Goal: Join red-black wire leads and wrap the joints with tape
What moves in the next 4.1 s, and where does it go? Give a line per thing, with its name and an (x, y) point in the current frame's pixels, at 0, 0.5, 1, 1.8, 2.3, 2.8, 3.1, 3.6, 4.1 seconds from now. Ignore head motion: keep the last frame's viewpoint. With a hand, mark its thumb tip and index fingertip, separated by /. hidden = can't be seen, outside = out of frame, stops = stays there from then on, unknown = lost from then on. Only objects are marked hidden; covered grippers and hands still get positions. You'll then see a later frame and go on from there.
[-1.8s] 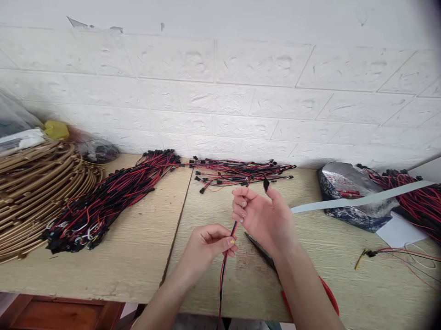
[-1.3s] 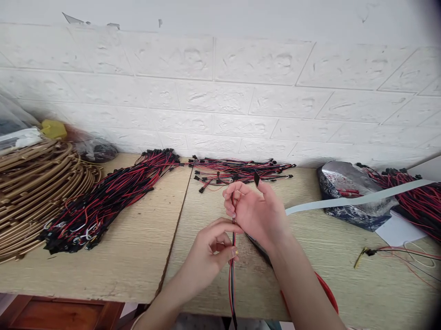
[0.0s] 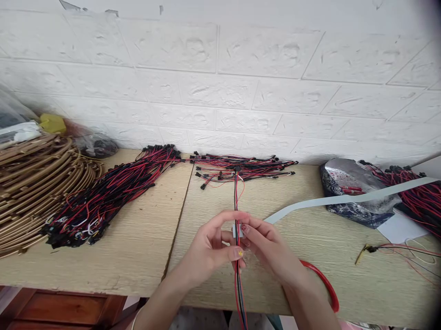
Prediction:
red-black wire harness: (238, 246) (239, 247) (237, 247) (242, 254) (242, 255) (243, 241) (245, 211) (237, 252) (245, 210)
small black tape piece with pale backing: (238, 231) (243, 231) (242, 231) (244, 242) (244, 245) (241, 242) (239, 240) (237, 237) hidden
left hand: (247, 253)/(246, 220) (247, 253)/(244, 215) (244, 246)/(244, 216) (253, 262)/(253, 226) (251, 267)/(258, 230) (235, 243)/(258, 216) (236, 242)/(256, 214) (237, 249)/(255, 223) (231, 242)/(255, 216)
right hand: (241, 225)/(231, 226) (244, 227)/(236, 229) (250, 225)/(242, 234) (246, 244)/(244, 246) (245, 245)/(243, 248) (240, 237)/(239, 245) (239, 234)/(244, 246) (236, 233)/(237, 243) (237, 236)/(236, 244)

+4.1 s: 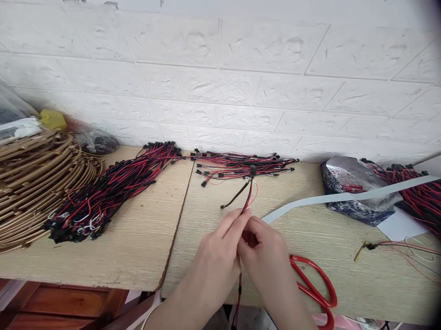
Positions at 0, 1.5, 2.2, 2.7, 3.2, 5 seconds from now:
red-black wire harness: (246, 206) (242, 231) (232, 241) (171, 274) (34, 136) hidden
left hand: (231, 238)/(255, 212) (239, 245)/(244, 263) (203, 220)/(235, 201) unknown
right hand: (237, 232)/(236, 240) (243, 212)/(245, 227) (234, 257)/(260, 268) (217, 267)/(207, 268) (237, 227)/(229, 212) unknown

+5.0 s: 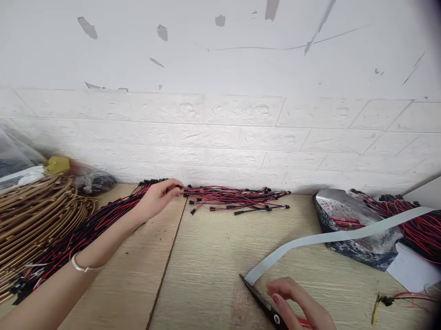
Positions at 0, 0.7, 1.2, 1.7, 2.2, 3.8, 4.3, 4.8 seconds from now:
red-black wire lead with connectors: hidden (220, 220) (220, 223) (219, 248) (215, 243) (225, 235) (229, 229) (229, 229)
left hand: (183, 195)/(187, 194) (211, 224)/(215, 227) (212, 228)/(211, 231) (199, 219)/(204, 219) (210, 253)/(233, 245) unknown

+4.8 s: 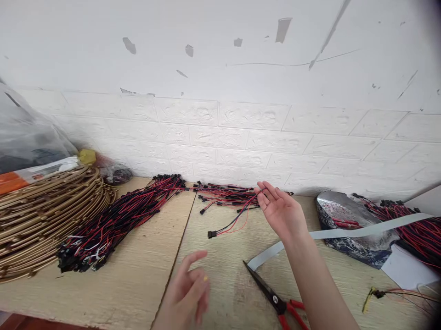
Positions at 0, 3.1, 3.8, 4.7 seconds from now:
red-black wire lead with connectors: (236, 217) (221, 241) (203, 192) (224, 167)
left hand: (209, 262)/(215, 252) (175, 269)/(170, 287) (172, 257)/(176, 239) (219, 269)/(226, 241)
right hand: (273, 190)/(267, 183) (262, 223)/(267, 221) (244, 147)/(246, 152) (269, 145)/(273, 146)

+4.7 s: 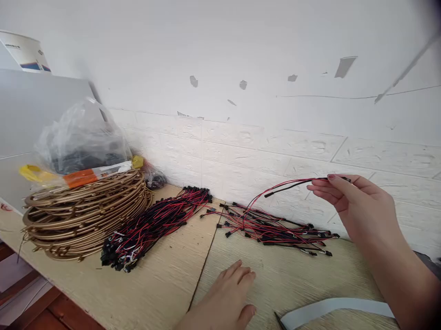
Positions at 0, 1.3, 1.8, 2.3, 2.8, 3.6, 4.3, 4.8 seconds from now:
red-black wire lead with connectors: (265, 192) (300, 175) (276, 244) (225, 261) (253, 238) (248, 257) (248, 254) (242, 255)
left hand: (250, 313)/(257, 277) (261, 245)/(261, 229) (230, 232)/(249, 237) unknown
right hand: (326, 178)/(330, 180) (422, 175)/(437, 175) (383, 232)/(374, 229) (289, 219)/(290, 217) (295, 203)/(295, 198) (234, 301)/outside (236, 293)/(239, 305) outside

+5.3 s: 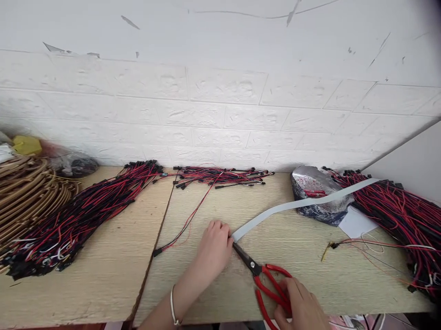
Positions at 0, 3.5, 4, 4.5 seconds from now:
red-handled scissors: (254, 267) hidden hidden (280, 289)
long pale tape strip: (310, 201) (301, 206) (301, 206) (305, 203)
left hand: (229, 237)/(232, 240) (229, 247)/(231, 257) (229, 247)/(231, 256) (226, 242)/(226, 251)

